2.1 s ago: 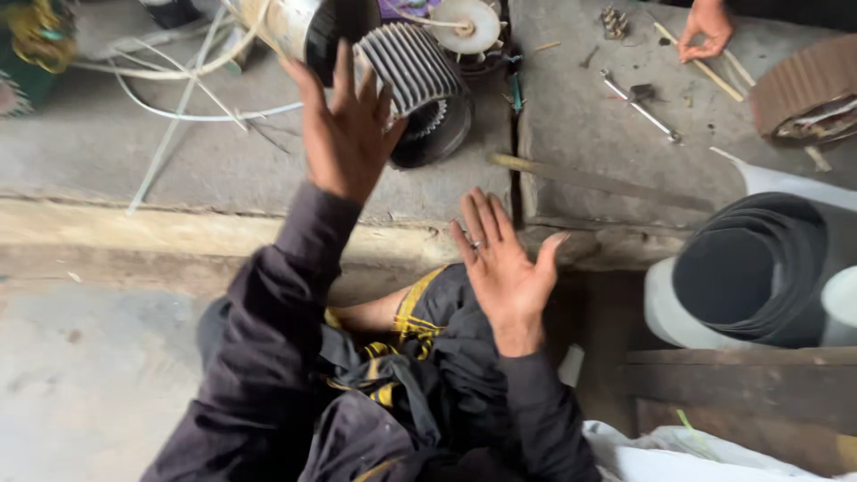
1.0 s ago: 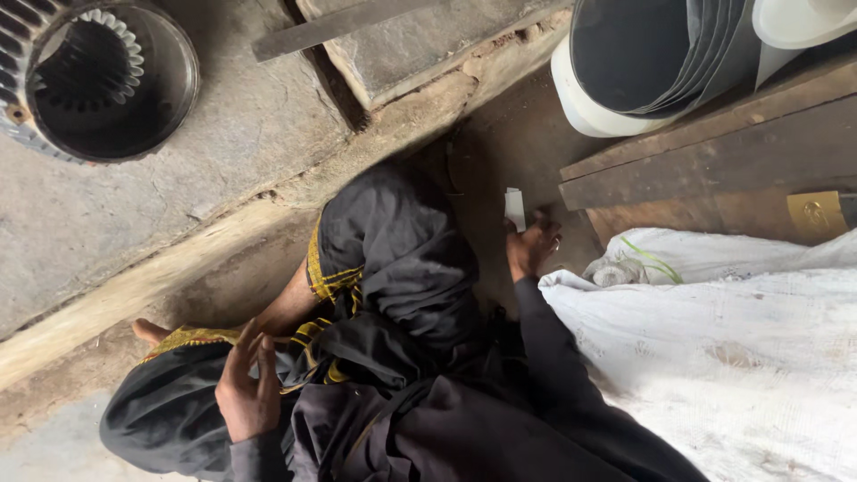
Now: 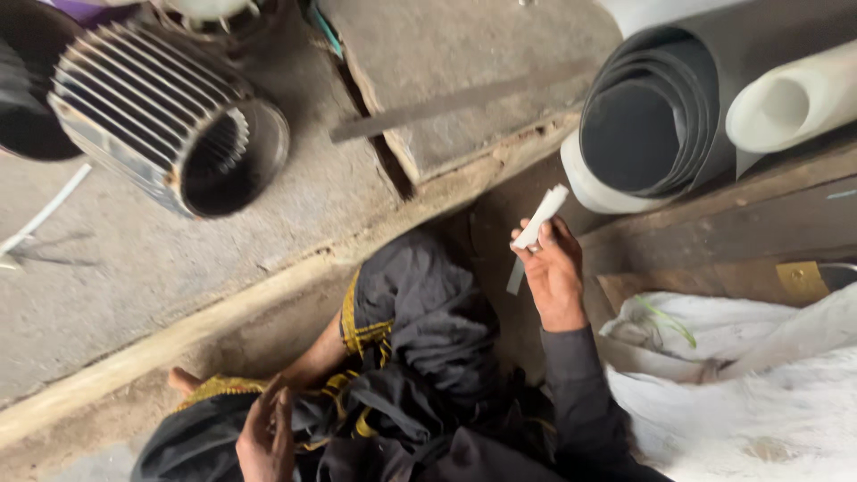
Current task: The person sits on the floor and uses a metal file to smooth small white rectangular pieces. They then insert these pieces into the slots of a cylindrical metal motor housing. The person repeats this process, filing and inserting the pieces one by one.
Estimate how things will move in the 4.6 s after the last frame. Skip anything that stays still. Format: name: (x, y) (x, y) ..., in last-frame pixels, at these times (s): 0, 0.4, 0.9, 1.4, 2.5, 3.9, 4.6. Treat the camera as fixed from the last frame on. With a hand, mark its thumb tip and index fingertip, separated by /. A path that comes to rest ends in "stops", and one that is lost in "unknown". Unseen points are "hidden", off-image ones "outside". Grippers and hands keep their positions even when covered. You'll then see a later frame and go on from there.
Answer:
white rectangular insulation strip: hidden hidden hidden hidden (531, 271) (381, 349) (354, 329)
small stack of white strips: (540, 218) (515, 247) (535, 268) (553, 241) (527, 281) stops
left hand: (285, 393)/(277, 376) (291, 399)/(285, 382) (307, 387)/(304, 367) (315, 387)/(312, 370) (328, 392)/(323, 373) (381, 369)/(381, 363) (331, 350)/(334, 348)
right hand: (546, 229)/(541, 214) (520, 253)/(520, 240) (535, 277)/(532, 266) (551, 267)/(551, 255) (534, 273)/(528, 271) (392, 361)/(384, 360) (367, 317)/(364, 310)

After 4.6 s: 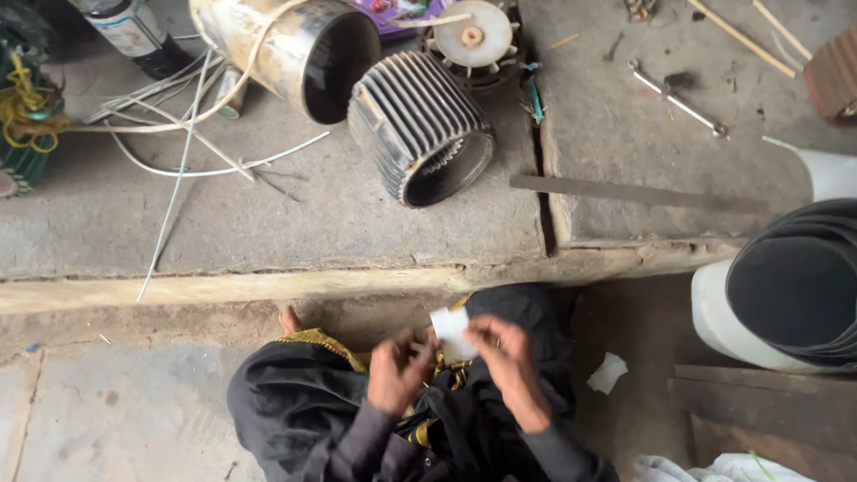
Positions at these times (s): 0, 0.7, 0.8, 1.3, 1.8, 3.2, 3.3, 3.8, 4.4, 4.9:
white rectangular insulation strip: (454, 335) (442, 363) (439, 371) (442, 391) (448, 387) (455, 381) (455, 383) (445, 380) stops
white rectangular insulation strip: (442, 324) (373, 233) stops
left hand: (435, 340)/(434, 341) (434, 354)/(434, 346) (431, 360)/(433, 355) (431, 367)/(434, 358) (434, 373)/(436, 361) (435, 370)/(438, 357) (435, 369)/(438, 356) (433, 368)/(433, 353) (432, 364)/(430, 344) (435, 364)/(432, 345)
right hand: (467, 330)/(465, 325) (445, 363)/(447, 330) (445, 367)/(446, 337) (448, 369)/(446, 363) (452, 365)/(450, 361) (452, 357)/(454, 356) (452, 359)/(452, 355) (452, 361)/(451, 346) (450, 352)/(447, 343) (449, 349)/(449, 340)

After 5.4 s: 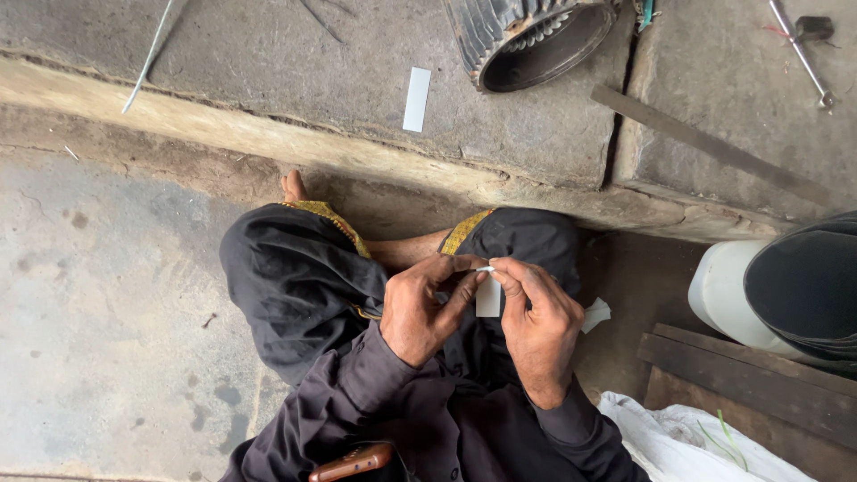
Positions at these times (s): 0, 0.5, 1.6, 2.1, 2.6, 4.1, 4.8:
white rectangular insulation strip: (487, 293) (483, 298) (529, 131) (524, 146) stops
left hand: (481, 279)/(477, 262) (479, 277)/(476, 263) (524, 106)/(526, 92) (520, 115)/(522, 107) (520, 115)/(509, 113) (524, 121)/(517, 111) (525, 120)/(518, 110)
right hand: (498, 267)/(502, 258) (502, 268)/(503, 260) (540, 111)/(540, 104) (538, 123)/(539, 113) (535, 117)/(533, 124) (530, 122)/(532, 116) (530, 119)/(534, 117)

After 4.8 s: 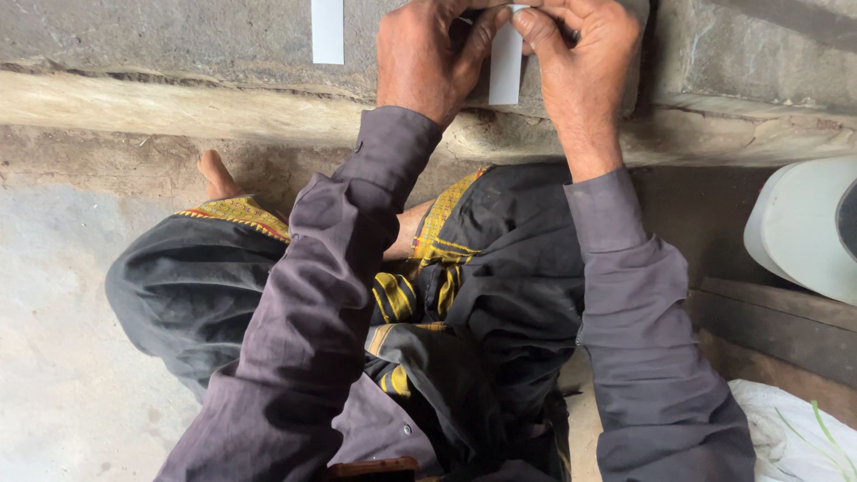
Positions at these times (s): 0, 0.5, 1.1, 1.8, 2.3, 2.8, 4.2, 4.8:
white rectangular insulation strip: (506, 59) (508, 57) (511, 58) (508, 61) (507, 66) (508, 69) (492, 76) (504, 70)
left hand: (507, 15)/outside (504, 13)/outside (504, 9)/outside (500, 14)/outside (511, 17)/(501, 5) (504, 22)/(500, 9) (498, 27)/(490, 20) (502, 15)/outside
right hand: (518, 11)/(525, 6) (519, 8)/outside (520, 7)/outside (522, 11)/outside (526, 14)/(525, 3) (522, 18)/(522, 11) (523, 33)/(519, 27) (536, 25)/(531, 21)

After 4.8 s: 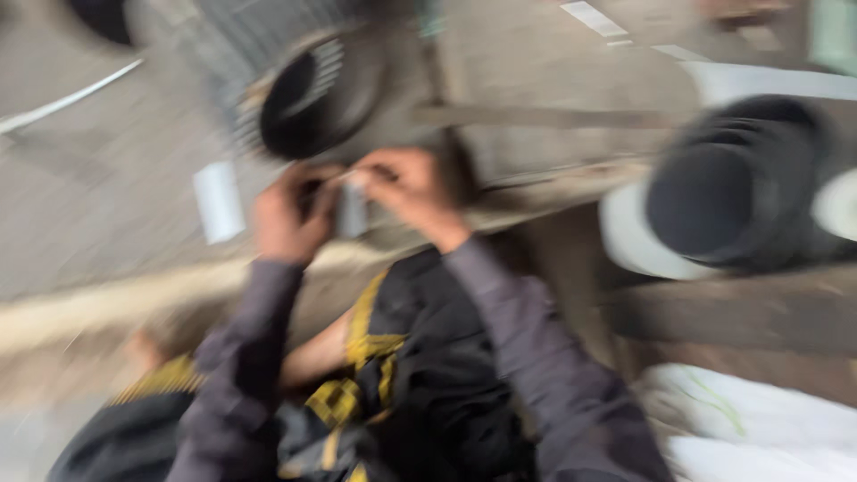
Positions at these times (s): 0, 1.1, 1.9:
white rectangular insulation strip: (352, 209) (363, 184) (434, 118)
left hand: (335, 179)/(334, 169) (333, 175)/(330, 170) (356, 195)/(346, 170)
right hand: (359, 178)/(358, 175) (383, 162)/(370, 137) (454, 121)/(442, 103)

